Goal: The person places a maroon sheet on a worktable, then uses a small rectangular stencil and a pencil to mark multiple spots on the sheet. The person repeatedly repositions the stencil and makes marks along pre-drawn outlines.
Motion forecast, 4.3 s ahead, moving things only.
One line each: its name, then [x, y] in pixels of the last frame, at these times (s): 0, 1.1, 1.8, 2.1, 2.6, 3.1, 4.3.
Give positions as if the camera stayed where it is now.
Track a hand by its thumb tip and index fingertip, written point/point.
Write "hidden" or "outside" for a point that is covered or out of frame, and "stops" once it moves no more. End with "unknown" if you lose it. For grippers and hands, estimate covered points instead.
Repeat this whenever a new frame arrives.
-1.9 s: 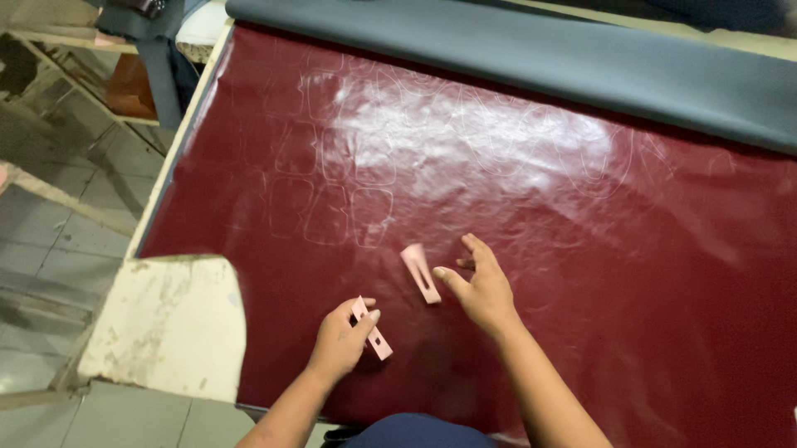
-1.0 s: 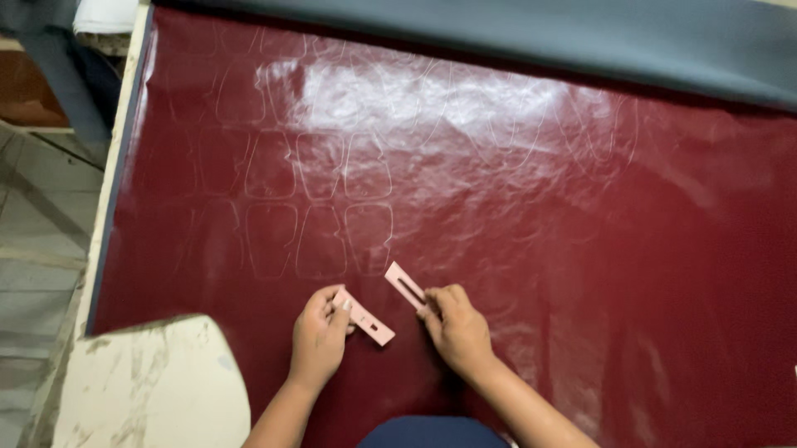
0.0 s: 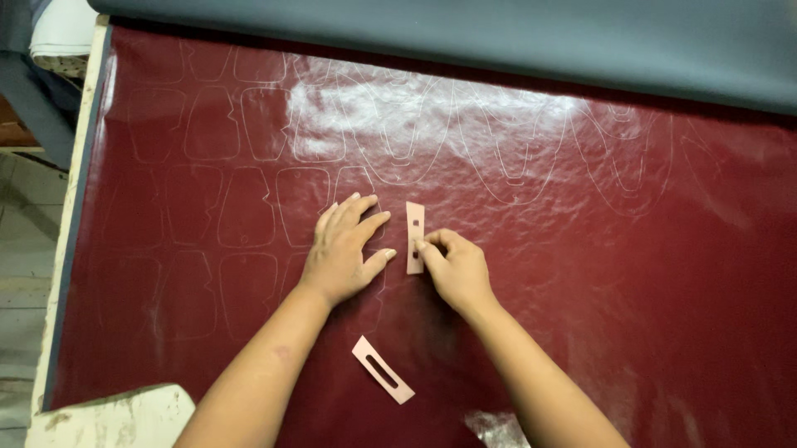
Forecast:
pink stencil with two small holes: [416, 238] [392, 221] stops
left hand: [391, 253]/[385, 215] [387, 245]/[386, 208] [375, 234]/[385, 204] [367, 233]/[383, 204] [367, 230]/[383, 203] [385, 240]/[386, 204] [390, 245]/[386, 202]
right hand: [421, 243]/[422, 245] [399, 245]/[400, 218] [400, 247]/[399, 214] stops

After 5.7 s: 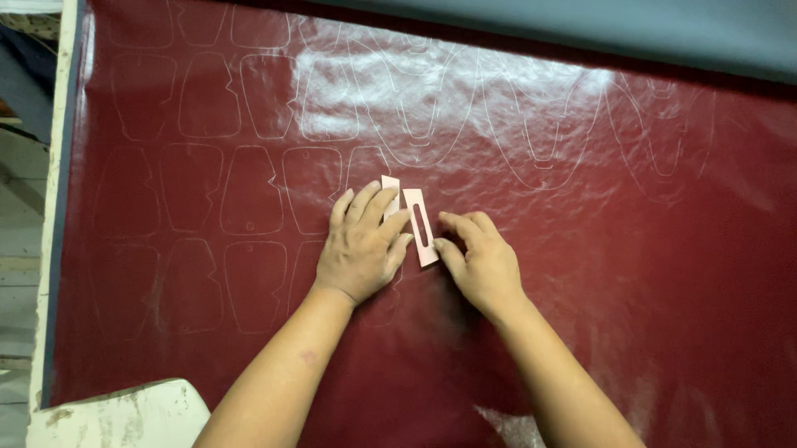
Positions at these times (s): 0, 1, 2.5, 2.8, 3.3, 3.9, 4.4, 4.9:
pink stencil with two small holes: [390, 209] [364, 198] stops
left hand: [408, 238]/[409, 213] [397, 232]/[398, 198] [415, 253]/[404, 187] [404, 242]/[406, 190] [399, 228]/[402, 188] [404, 216]/[396, 172] [404, 218]/[403, 178] [411, 228]/[415, 203]
right hand: [435, 242]/[442, 214] [430, 255]/[433, 217] stops

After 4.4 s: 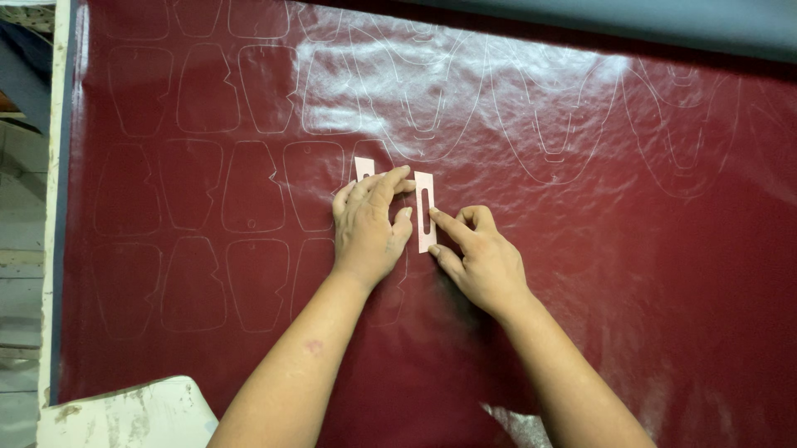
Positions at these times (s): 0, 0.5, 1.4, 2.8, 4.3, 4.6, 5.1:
left hand: [409, 213]/[408, 171] [416, 223]/[420, 197] [417, 223]/[420, 193] [423, 243]/[421, 194] [418, 252]/[423, 222] [421, 253]/[428, 227] [376, 380]/[358, 338]
right hand: [433, 252]/[435, 213] [432, 251]/[433, 211] [433, 248]/[435, 209] [434, 248]/[435, 209] [552, 417]/[571, 378] [558, 425]/[578, 387] [565, 425]/[583, 392]

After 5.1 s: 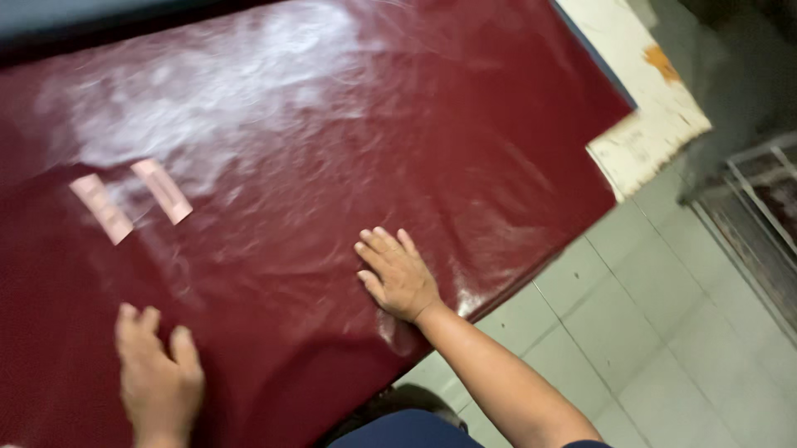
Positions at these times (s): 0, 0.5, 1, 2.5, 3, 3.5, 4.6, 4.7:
thin yellowish marking pencil: hidden hidden hidden [555, 301] [544, 311] [530, 324] [379, 291] [372, 286]
left hand: [183, 329]/[152, 309] outside outside unknown
right hand: [360, 274]/[358, 244] [345, 295]/[346, 249] [416, 409]/[415, 356] [557, 307]/[554, 305] [541, 295]/[548, 291] [532, 317]/[525, 315] [395, 301]/[386, 299] [378, 293]/[371, 290]

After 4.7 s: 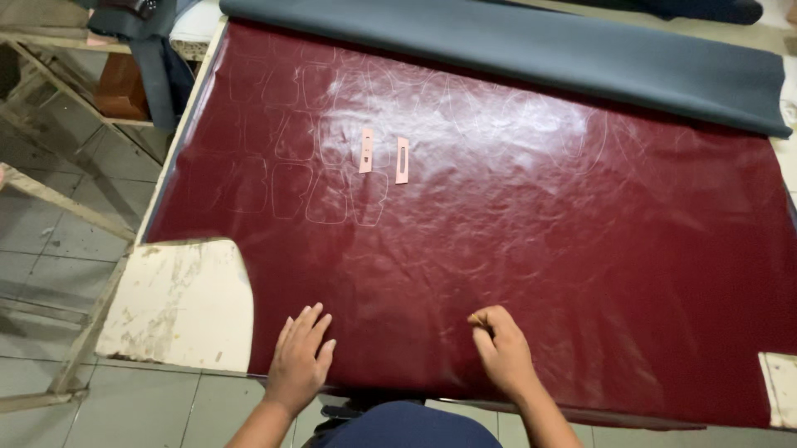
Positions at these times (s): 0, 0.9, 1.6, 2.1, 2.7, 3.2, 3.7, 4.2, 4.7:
thin yellowish marking pencil: [478, 325] hidden [418, 186] stops
left hand: [336, 341]/[331, 313] [388, 177]/[390, 158] [397, 186]/[400, 160] [381, 180]/[398, 163] [380, 180]/[397, 163] [397, 184]/[395, 159] [397, 185]/[390, 157] [397, 184]/[399, 164] [383, 179]/[399, 162]
right hand: [480, 333]/[476, 326] [425, 193]/[427, 181] [411, 192]/[411, 170] [410, 190]/[410, 169] [409, 190]/[409, 169] stops

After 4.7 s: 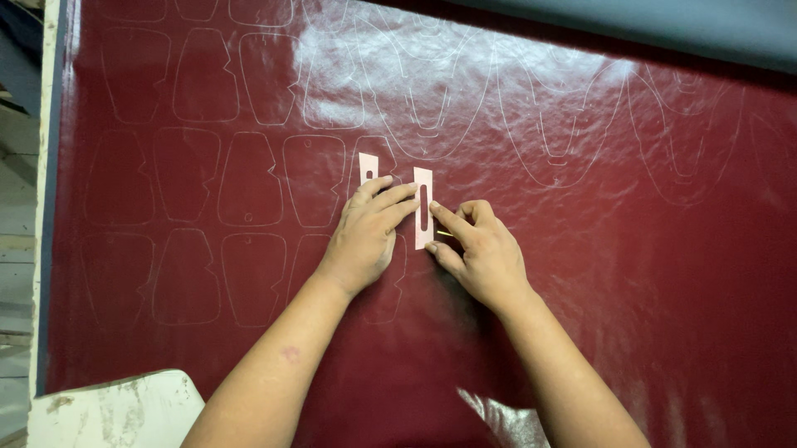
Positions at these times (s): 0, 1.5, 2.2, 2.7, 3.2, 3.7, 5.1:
thin yellowish marking pencil: [445, 233] [422, 188] [428, 157] [436, 157] [449, 169] [452, 239] [453, 230]
left hand: [392, 225]/[416, 198] [426, 249]/[418, 196] [422, 239]/[423, 220] [412, 235]/[425, 207] [417, 233]/[425, 211] [418, 235]/[421, 211] [419, 248]/[417, 219]
right hand: [432, 251]/[434, 206] [414, 195]/[425, 195] [419, 162]/[423, 156] [429, 161]/[433, 154] [441, 170]/[447, 163] [449, 244]/[452, 237] [441, 232]/[444, 225]

